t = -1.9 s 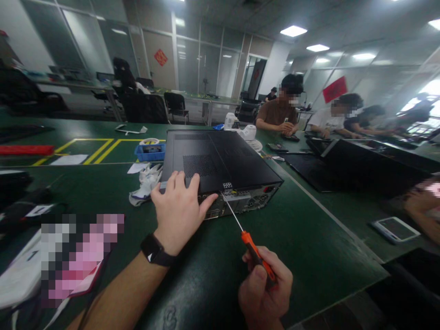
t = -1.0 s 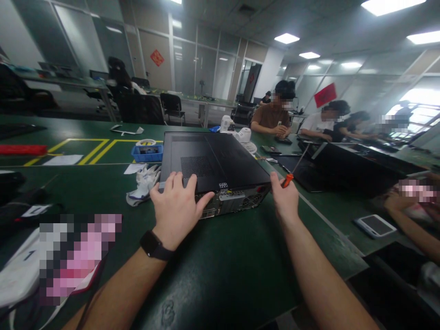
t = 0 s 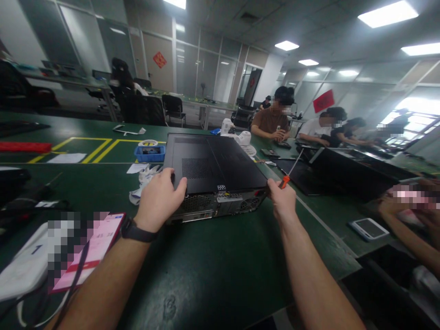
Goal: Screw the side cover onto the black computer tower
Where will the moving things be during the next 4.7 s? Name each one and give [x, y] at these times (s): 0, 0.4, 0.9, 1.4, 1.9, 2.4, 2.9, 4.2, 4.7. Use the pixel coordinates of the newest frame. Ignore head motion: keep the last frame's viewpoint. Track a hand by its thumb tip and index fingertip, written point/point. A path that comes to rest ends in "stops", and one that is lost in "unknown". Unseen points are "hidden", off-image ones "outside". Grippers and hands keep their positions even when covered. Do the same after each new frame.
orange and black screwdriver: [287, 178] [286, 186] [285, 185] [285, 183] [294, 182] [294, 182] [293, 190] stops
left hand: [182, 177]/[173, 171] [168, 174]/[163, 170] [167, 175]/[164, 175] [168, 173]/[157, 164] [177, 180]/[168, 170] [173, 175]/[167, 169] [169, 172]/[165, 167] stops
right hand: [268, 178]/[273, 188] [267, 186]/[270, 196] [268, 185]/[272, 195] [268, 185]/[272, 194] [276, 185]/[280, 191] [277, 186]/[279, 193] stops

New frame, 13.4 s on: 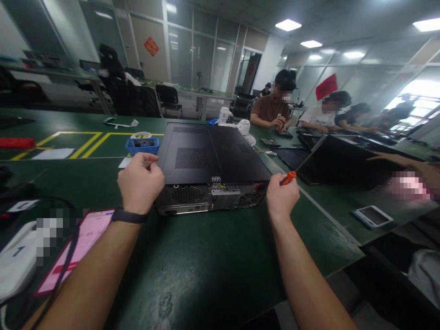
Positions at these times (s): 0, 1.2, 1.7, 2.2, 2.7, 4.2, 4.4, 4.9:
orange and black screwdriver: [292, 174] [291, 174] [290, 173] [290, 172] [289, 169] [252, 208] [243, 196] [224, 233]
left hand: [154, 164]/[156, 160] [152, 166]/[157, 163] [151, 167]/[156, 163] [150, 167]/[155, 163] [152, 167]/[157, 163] [191, 173]/[191, 161] [202, 184]/[203, 170] [204, 186]/[206, 176]
right hand: [279, 175]/[279, 181] [277, 174]/[278, 181] [277, 174]/[278, 179] [277, 173]/[278, 179] [277, 172]/[278, 177] [245, 216]/[249, 209] [238, 214]/[249, 208] [226, 248]/[229, 245]

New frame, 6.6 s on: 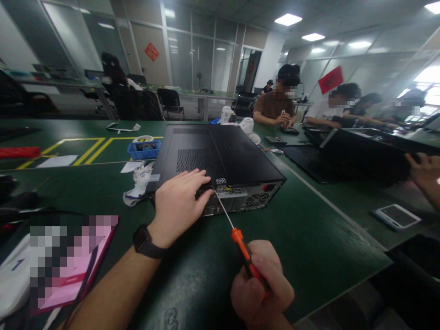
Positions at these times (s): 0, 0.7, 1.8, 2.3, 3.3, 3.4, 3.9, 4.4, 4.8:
right hand: [253, 280]/[252, 259] [250, 277]/[251, 257] [252, 270]/[251, 256] [248, 272]/[251, 256] [249, 267]/[252, 254] [249, 264]/[252, 253] [251, 273]/[253, 255] stops

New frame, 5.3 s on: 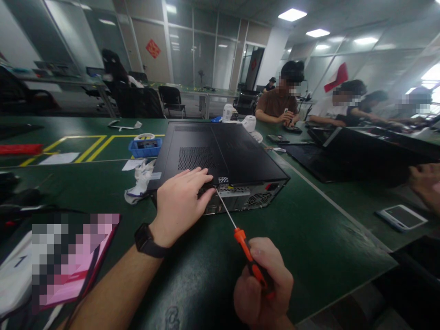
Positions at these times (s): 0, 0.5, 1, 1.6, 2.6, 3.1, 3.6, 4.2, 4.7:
right hand: [253, 274]/[256, 256] [251, 270]/[255, 255] [253, 272]/[258, 254] [252, 265]/[258, 256] [251, 268]/[257, 253] [253, 263]/[257, 254] [252, 265]/[257, 254] [250, 265]/[261, 253] [247, 265]/[252, 254]

